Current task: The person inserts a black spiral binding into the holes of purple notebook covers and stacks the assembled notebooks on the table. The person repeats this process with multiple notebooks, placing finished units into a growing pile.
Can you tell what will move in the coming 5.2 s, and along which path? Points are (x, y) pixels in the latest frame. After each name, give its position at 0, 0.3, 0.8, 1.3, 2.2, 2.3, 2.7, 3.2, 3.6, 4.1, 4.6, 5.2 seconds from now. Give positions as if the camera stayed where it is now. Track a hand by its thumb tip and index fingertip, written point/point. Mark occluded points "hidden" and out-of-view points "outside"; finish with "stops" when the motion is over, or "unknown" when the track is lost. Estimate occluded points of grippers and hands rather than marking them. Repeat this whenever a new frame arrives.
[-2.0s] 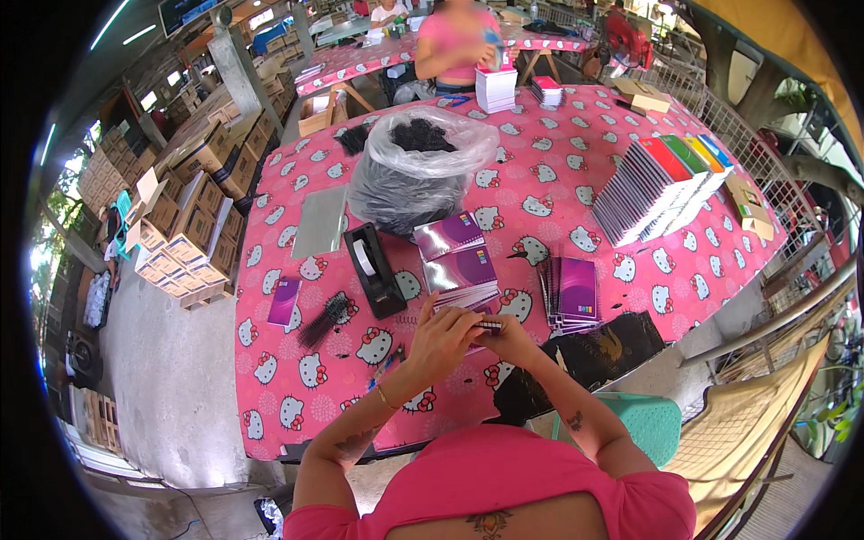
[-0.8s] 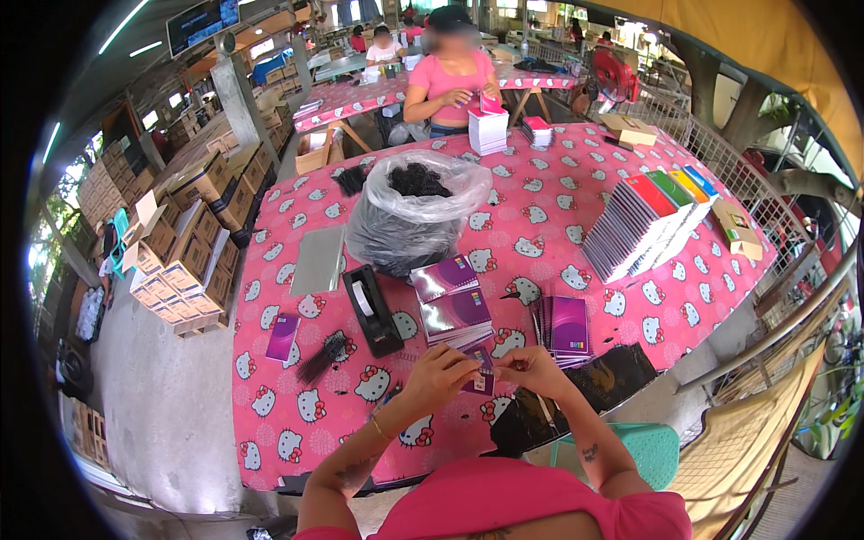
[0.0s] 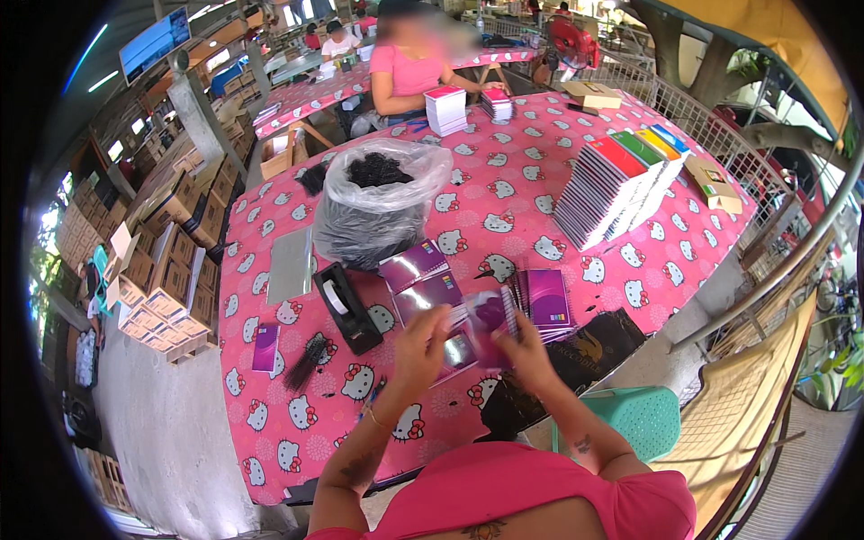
purple spiral notebook: (487, 327) (546, 292) stops
purple spiral notebook: (452, 356) (452, 356) (453, 350) (442, 357) (442, 357) (442, 355) (442, 352) (435, 355) (437, 351) (438, 344) (435, 347) (441, 328)
black spiral coil: hidden hidden hidden (307, 367) (390, 364) (392, 362) (393, 357) (388, 355) (395, 349) (394, 342) (404, 335) (422, 320)
left hand: (453, 330)/(452, 312) (436, 323)/(437, 308) (438, 358)/(438, 338) (320, 367)/(310, 357) (401, 364)/(401, 358) (404, 364)/(401, 355) (406, 360)/(403, 353) (400, 362)/(396, 353) (423, 372)/(401, 342) (434, 384)/(403, 352) (441, 354)/(405, 317) (465, 367)/(437, 331)
right hand: (495, 335)/(496, 314) (557, 298)/(576, 276) (457, 355)/(457, 333) (454, 357)/(456, 346) (454, 360)/(447, 349) (454, 361)/(446, 349) (453, 358)/(446, 346) (444, 360)/(436, 349) (442, 358)/(436, 343) (446, 352)/(440, 333) (441, 357)/(435, 340) (449, 331)/(442, 320)

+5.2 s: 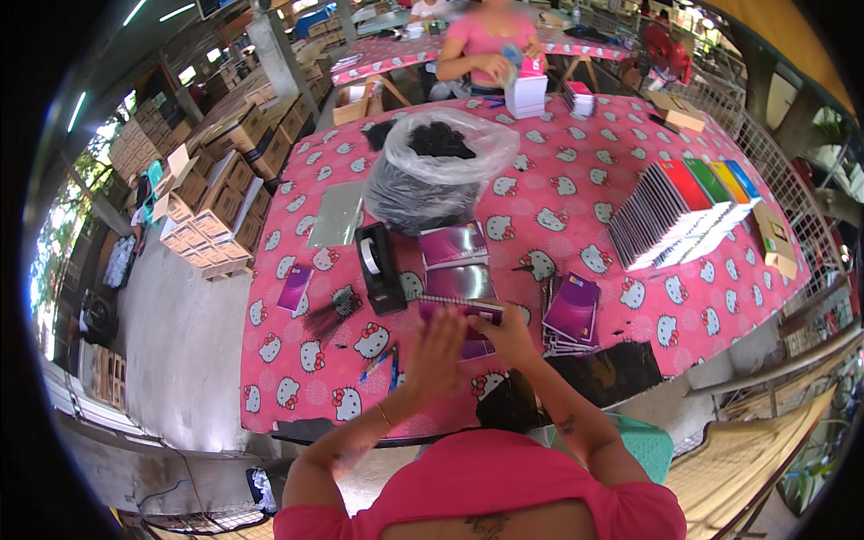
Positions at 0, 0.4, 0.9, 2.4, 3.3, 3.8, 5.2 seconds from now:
purple spiral notebook: (462, 313) (451, 278) (446, 283) (579, 310) stops
purple cover with barcode: hidden hidden hidden (457, 343) (423, 341) (452, 284) hidden
black spiral coil: (445, 301) (437, 273) (434, 276) hidden hidden hidden hidden
left hand: (474, 357)/(457, 315) (473, 304)/(450, 262) (481, 309)/(465, 272) (466, 366)/(472, 349) (407, 321)/(410, 318) (466, 310)/(477, 292) (429, 302)/(424, 297)
right hand: (469, 318)/(465, 305) (459, 282)/(452, 267) (461, 295)/(453, 279) (600, 311)/(614, 285) (479, 348)/(481, 324) (480, 372)/(483, 342) (487, 265)/(494, 265)

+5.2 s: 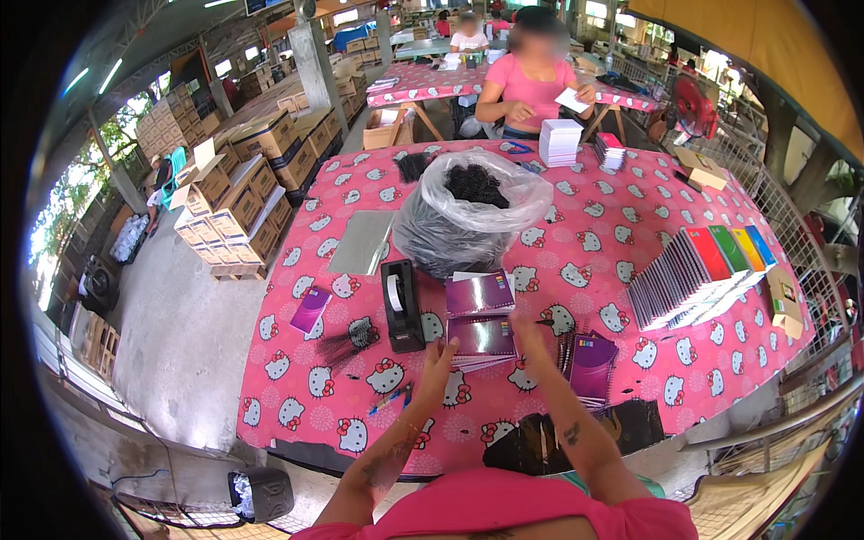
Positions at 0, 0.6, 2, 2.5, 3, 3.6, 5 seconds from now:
stack of unbound purple notebooks: (482, 340) (486, 377) (473, 389) stops
stack of unbound purple notebooks: (481, 294) (481, 294) (490, 320) (489, 323) (490, 327) (485, 327) (478, 328)
left hand: (450, 344)/(444, 337) (470, 364)/(450, 338) (469, 319)/(460, 307) (485, 341)/(494, 326) (474, 320)/(485, 306) (475, 337)/(483, 322) (359, 350)/(357, 341)
right hand: (512, 315)/(516, 313) (508, 369)/(520, 354) (521, 315)/(520, 319) (546, 336)/(551, 319) (518, 356)/(534, 334) (513, 374)/(520, 362) (501, 380)/(503, 366)

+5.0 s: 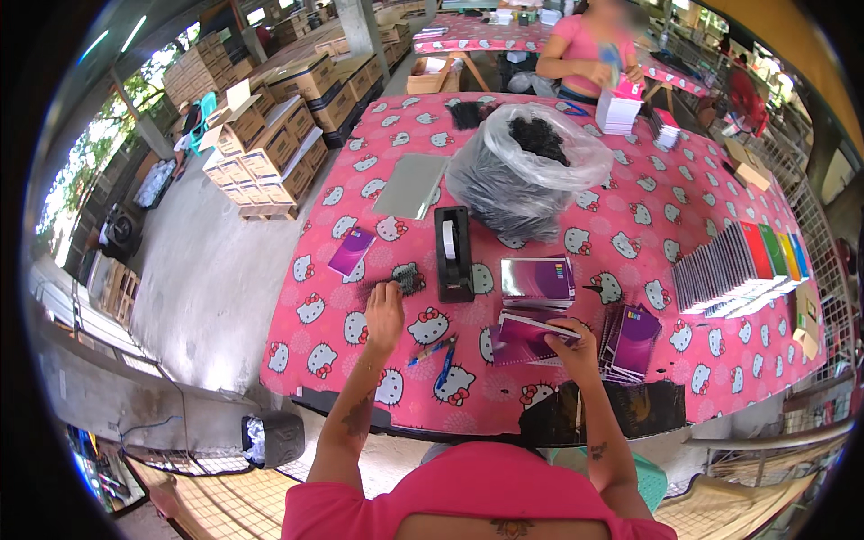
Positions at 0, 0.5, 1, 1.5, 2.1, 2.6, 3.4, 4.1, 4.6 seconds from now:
purple spiral notebook: (539, 331) (534, 323) (534, 323) (543, 321) (553, 315) (554, 326) (549, 326) (556, 328) (544, 326)
black spiral coil: (386, 286) (473, 314) (477, 307) (498, 302) (522, 298) (538, 308) hidden hidden hidden
left hand: (400, 294)/(398, 285) (490, 319)/(489, 309) (485, 306)/(484, 305) (518, 321)/(514, 282) (540, 333)/(530, 277) (560, 338)/(550, 278) (550, 346)/(551, 304) (551, 333)/(555, 321) (549, 335)/(560, 321)
right hand: (547, 338)/(550, 323) (543, 331)/(543, 319) (543, 332)/(543, 319) (546, 330)/(547, 319) (551, 323)/(552, 310) (545, 330)/(548, 307) (541, 331)/(540, 318) (561, 337)/(569, 322) (566, 333)/(569, 325)

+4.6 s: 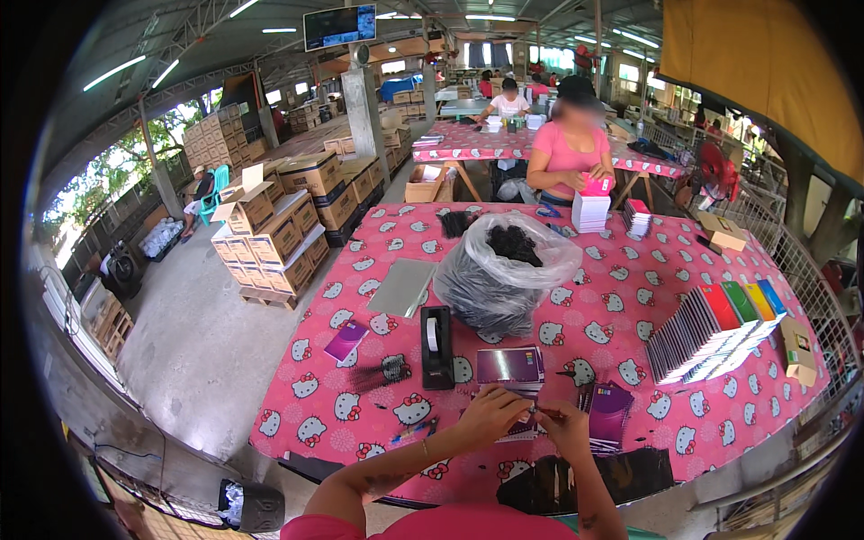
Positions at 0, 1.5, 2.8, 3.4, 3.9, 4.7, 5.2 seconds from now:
purple spiral notebook: (520, 412) (607, 411) stops
purple spiral notebook: hidden (514, 410) (497, 403) (502, 406) stops
black spiral coil: hidden hidden (384, 368) (454, 391) (457, 389) (471, 391) (476, 383)
left hand: (522, 417)/(531, 404) (497, 431)/(514, 416) (391, 378)/(391, 370) (462, 400)/(464, 391) (464, 396)/(463, 387) (479, 401)/(480, 384) (490, 419)/(477, 374)
right hand: (539, 415)/(541, 408) (531, 444)/(552, 410) (508, 414)/(507, 401) stops

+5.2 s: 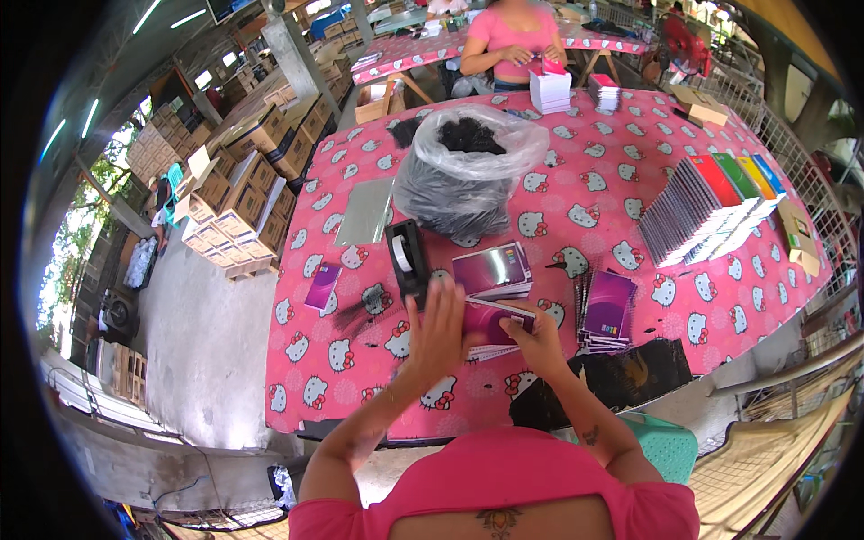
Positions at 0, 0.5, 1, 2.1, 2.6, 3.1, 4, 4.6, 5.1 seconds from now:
purple spiral notebook: (497, 317) (497, 314) (498, 318) (497, 318) (499, 321) (499, 323) (506, 319) (517, 316) (576, 316)
black spiral coil: (456, 298) (471, 296) (482, 301) hidden hidden hidden hidden hidden hidden
left hand: (482, 335)/(455, 288) (494, 338)/(475, 284) (503, 320)/(478, 272) (513, 314)/(511, 303) (515, 322)/(512, 295) (510, 319)/(510, 309) (510, 323)/(509, 312) (512, 320)/(519, 304) (575, 294)/(573, 297)
right hand: (502, 325)/(498, 309) (503, 323)/(502, 305) (499, 327)/(498, 301) (503, 322)/(498, 317) (500, 326)/(497, 318) (503, 324)/(498, 312) (528, 320)/(524, 313) (565, 310)/(575, 301) (605, 322)/(621, 310)

